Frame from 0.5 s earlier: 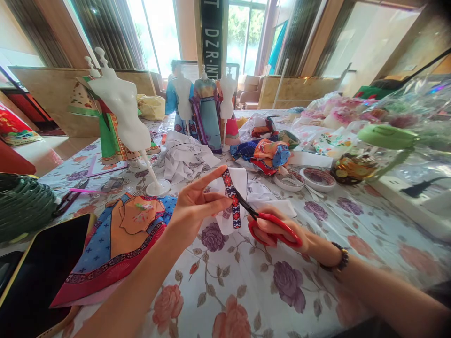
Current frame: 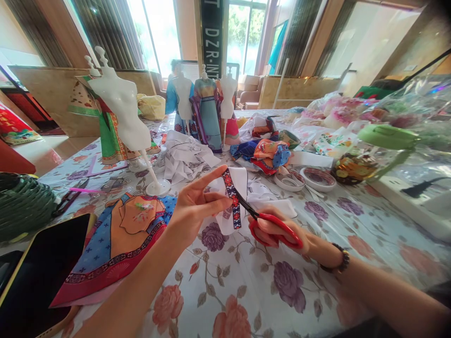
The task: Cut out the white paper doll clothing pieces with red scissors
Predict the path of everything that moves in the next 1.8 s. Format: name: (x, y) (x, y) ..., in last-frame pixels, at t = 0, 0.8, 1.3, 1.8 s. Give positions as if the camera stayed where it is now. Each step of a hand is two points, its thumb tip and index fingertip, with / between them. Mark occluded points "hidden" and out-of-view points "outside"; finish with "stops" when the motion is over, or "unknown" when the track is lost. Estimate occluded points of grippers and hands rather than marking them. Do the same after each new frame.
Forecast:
red-handled scissors: (259, 219) (261, 221) (266, 227) (270, 234)
white piece with patterned strip: (233, 199) (235, 199) (247, 211) (250, 211)
left hand: (233, 201)/(226, 167) (234, 202)/(226, 166) (246, 220)/(239, 178) (251, 221)/(244, 182)
right hand: (252, 221)/(280, 243) (260, 223)/(275, 253) unknown

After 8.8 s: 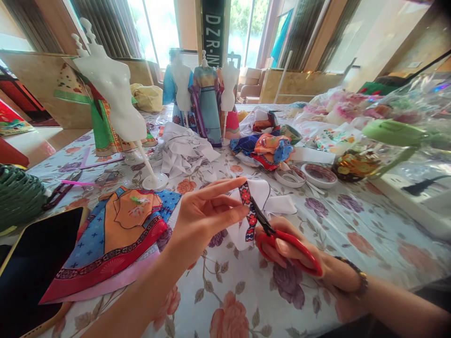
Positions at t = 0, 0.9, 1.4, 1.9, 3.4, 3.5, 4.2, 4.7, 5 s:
white piece with patterned strip: (250, 211) (249, 211) (249, 211) (252, 212) (252, 213) (252, 213) (241, 214) stops
left hand: (250, 210)/(245, 181) (250, 209)/(244, 180) (250, 209)/(244, 180) (255, 214)/(248, 184) (253, 212)/(246, 184) (253, 212)/(247, 185) (243, 198)/(238, 184) (247, 201)/(242, 185) (250, 205)/(245, 187)

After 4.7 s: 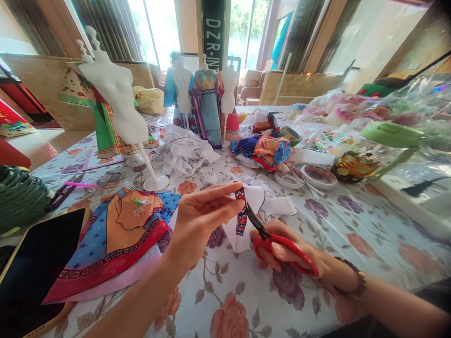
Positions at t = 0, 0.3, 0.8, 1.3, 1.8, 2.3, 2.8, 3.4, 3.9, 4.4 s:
left hand: (246, 203)/(242, 186) (249, 206)/(245, 189) (249, 206)/(245, 189) (250, 208)/(248, 190) (250, 208)/(247, 192) (253, 207)/(247, 190) (250, 205)/(244, 188) (247, 202)/(243, 188) (250, 208)/(249, 193) (251, 208)/(249, 193)
right hand: (273, 248)/(272, 266) (274, 248)/(276, 267) (273, 245)/(277, 259) (273, 240)/(274, 254) (271, 242)/(277, 253) (272, 241)/(277, 251) (268, 243)/(273, 259) stops

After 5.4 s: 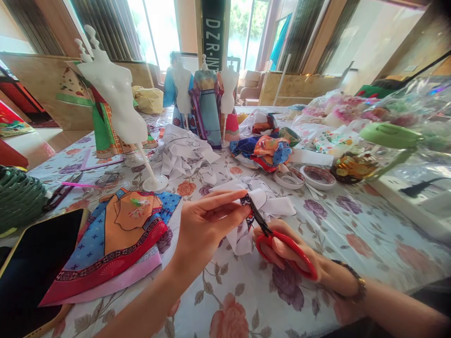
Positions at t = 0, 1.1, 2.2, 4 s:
left hand: (253, 209)/(248, 192) (255, 213)/(251, 194) (255, 214)/(254, 195) (259, 217)/(254, 195)
right hand: (273, 243)/(279, 262) (272, 244)/(276, 263) (272, 241)/(275, 260) (291, 239)/(293, 271)

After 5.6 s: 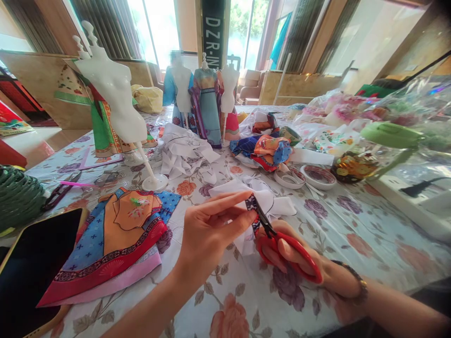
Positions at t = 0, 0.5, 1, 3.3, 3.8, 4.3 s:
red-handled scissors: hidden (273, 237) hidden (274, 235) (274, 231) (273, 228)
white piece with patterned strip: (254, 220) (253, 220) (254, 220) (254, 219) (254, 219) (238, 222)
left hand: (258, 214)/(253, 193) (259, 214)/(254, 193) (257, 214)/(253, 193) (260, 214)/(255, 194) (260, 215)/(257, 194) (240, 199)/(238, 183)

